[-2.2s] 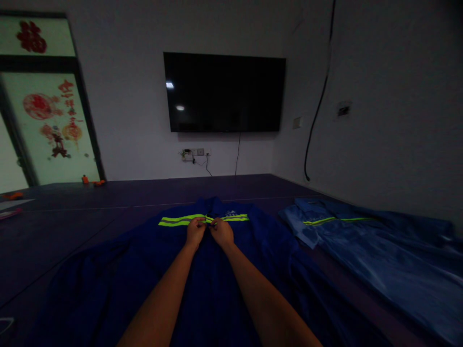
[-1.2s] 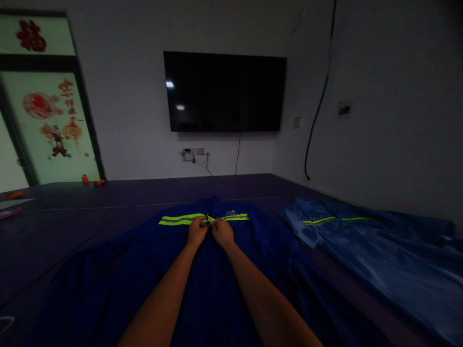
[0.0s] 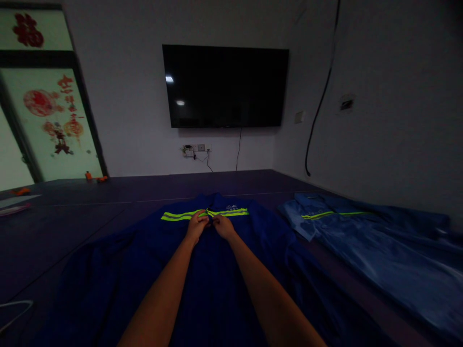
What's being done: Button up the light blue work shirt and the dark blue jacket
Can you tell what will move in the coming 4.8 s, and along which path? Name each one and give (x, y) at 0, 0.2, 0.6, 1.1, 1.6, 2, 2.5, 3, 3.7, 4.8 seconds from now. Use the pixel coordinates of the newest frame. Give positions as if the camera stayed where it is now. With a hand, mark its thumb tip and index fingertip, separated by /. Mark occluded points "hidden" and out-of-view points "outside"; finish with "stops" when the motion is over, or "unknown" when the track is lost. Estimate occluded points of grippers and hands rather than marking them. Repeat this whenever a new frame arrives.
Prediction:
dark blue jacket with neon stripes: (211, 265) (212, 269) (211, 277) (213, 270) (210, 264) (211, 268) (211, 271) stops
left hand: (209, 220)/(206, 212) (208, 226)/(208, 217) (205, 241)/(207, 227) (205, 248)/(210, 231) (205, 248)/(212, 229) (204, 244)/(211, 230) (204, 244)/(210, 231) (204, 243)/(207, 228) (207, 239)/(207, 232) (206, 240)/(207, 234)
right hand: (215, 224)/(210, 222) (213, 233)/(208, 228) (214, 244)/(210, 240) (209, 241)/(212, 251) (215, 243)/(211, 246) (214, 237)/(209, 238) (216, 238)/(210, 240) (214, 241)/(211, 243) stops

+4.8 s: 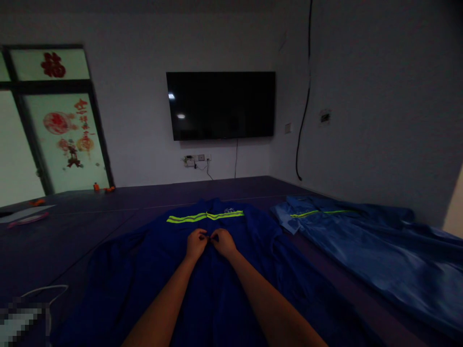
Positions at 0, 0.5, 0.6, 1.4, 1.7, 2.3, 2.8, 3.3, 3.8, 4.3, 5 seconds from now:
left hand: (207, 238)/(208, 233) (208, 238)/(208, 234) (207, 238)/(209, 234) (205, 239)/(208, 235) (204, 237)/(207, 230) (205, 234)/(207, 230) (203, 230)/(206, 230) stops

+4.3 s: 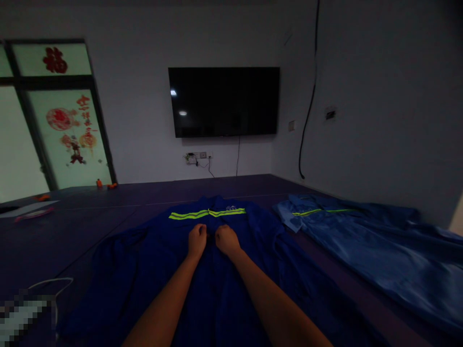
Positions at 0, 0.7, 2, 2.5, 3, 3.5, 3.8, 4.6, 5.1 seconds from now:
dark blue jacket with neon stripes: (213, 264) (213, 264) (213, 265) (214, 274) stops
left hand: (204, 226)/(207, 227) (206, 227)/(208, 228) (208, 239)/(211, 228) (205, 250)/(210, 249) (212, 267)/(215, 267) (210, 268)/(219, 264) (212, 261)/(217, 257) (212, 260)/(217, 259) (211, 262)/(215, 263)
right hand: (218, 237)/(216, 239) (215, 236)/(212, 237) (216, 237)/(213, 236) (218, 247)/(214, 247) (213, 260)/(223, 269) (219, 264)/(221, 267) (221, 259)/(219, 262) stops

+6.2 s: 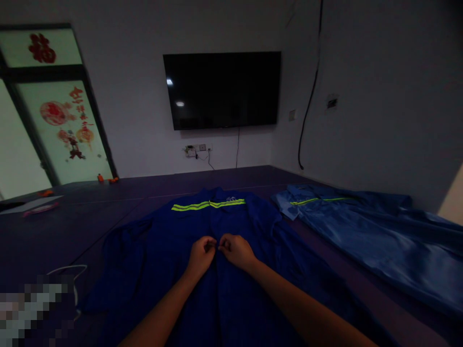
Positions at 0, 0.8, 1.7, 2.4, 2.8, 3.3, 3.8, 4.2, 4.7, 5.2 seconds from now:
left hand: (213, 247)/(217, 243) (212, 249)/(214, 237) (214, 247)/(213, 237) (215, 251)/(216, 237) (220, 250)/(218, 238) (221, 282)/(226, 257) (220, 306)/(232, 266) (221, 299)/(232, 267) (225, 296)/(230, 266) (226, 296)/(227, 265)
right hand: (221, 250)/(220, 248) (220, 252)/(219, 249) (221, 245)/(217, 246) (221, 244)/(217, 246) (222, 245)/(217, 241) (218, 282)/(230, 290) (222, 309)/(241, 313) (217, 323)/(239, 311) (230, 310)/(237, 307) (238, 288)/(234, 289)

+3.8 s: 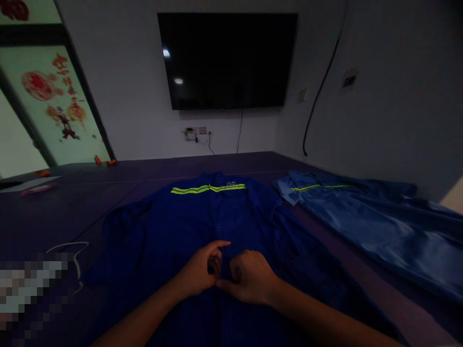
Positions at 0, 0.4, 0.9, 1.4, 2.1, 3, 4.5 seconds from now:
left hand: (218, 281)/(231, 246) (219, 275)/(231, 248) (223, 273)/(229, 247) (224, 273)/(226, 246) (221, 274)/(226, 245) (218, 271)/(230, 249) (215, 272)/(225, 275)
right hand: (220, 284)/(238, 288) (216, 296)/(236, 286) (227, 285)/(234, 282) (236, 266)/(232, 267) (230, 272)/(226, 269) (227, 273)/(228, 274) (227, 277)/(227, 275)

